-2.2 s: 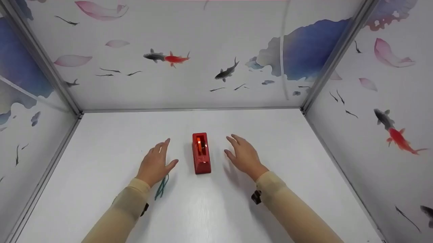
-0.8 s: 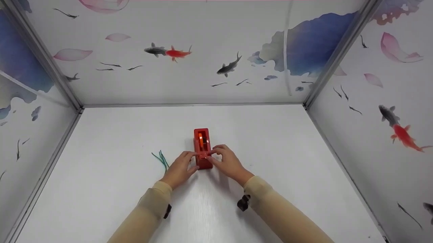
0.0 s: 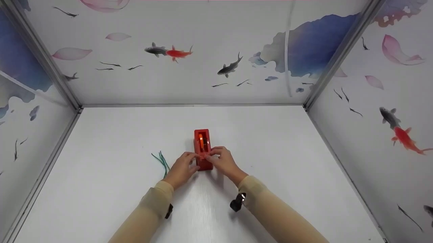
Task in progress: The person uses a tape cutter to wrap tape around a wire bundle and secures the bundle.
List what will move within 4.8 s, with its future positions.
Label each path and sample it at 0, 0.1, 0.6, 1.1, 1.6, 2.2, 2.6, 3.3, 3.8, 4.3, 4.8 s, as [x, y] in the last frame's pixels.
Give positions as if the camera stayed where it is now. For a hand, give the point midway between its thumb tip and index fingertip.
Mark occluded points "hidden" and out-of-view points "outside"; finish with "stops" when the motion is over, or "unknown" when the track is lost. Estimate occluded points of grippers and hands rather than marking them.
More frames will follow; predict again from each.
green wire bundle: [166, 166] [166, 166] [166, 166] [166, 166] [166, 166] [166, 166] [166, 166] [166, 166] [166, 166] [166, 166] [156, 179]
clear tape strip: hidden hidden [204, 154] [205, 154] [205, 157] [206, 160] [207, 163] stops
left hand: [204, 162] [204, 162] [204, 161] [203, 162] [202, 162] [202, 163] [205, 165] [202, 165] [183, 163] [169, 173] [168, 175]
right hand: [209, 158] [209, 157] [209, 154] [211, 156] [212, 162] [214, 167] [213, 170] stops

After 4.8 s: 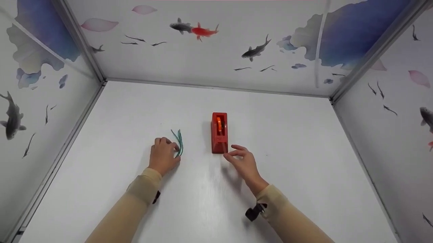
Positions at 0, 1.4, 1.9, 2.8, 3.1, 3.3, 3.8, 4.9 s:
green wire bundle: [180, 151] [174, 150] [175, 151] [181, 152] [185, 147] [189, 148] [202, 154] [220, 157]
left hand: [183, 154] [176, 153] [178, 154] [181, 154] [183, 152] [186, 152] [196, 158] [215, 159]

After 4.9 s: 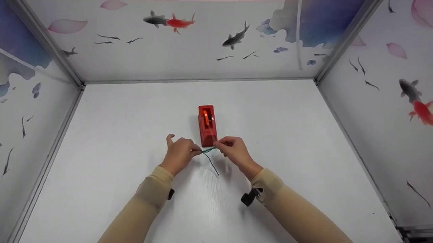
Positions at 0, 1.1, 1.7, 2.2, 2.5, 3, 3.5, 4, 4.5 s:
green wire bundle: [203, 151] [211, 142] stops
left hand: [205, 153] [214, 144] [214, 143] stops

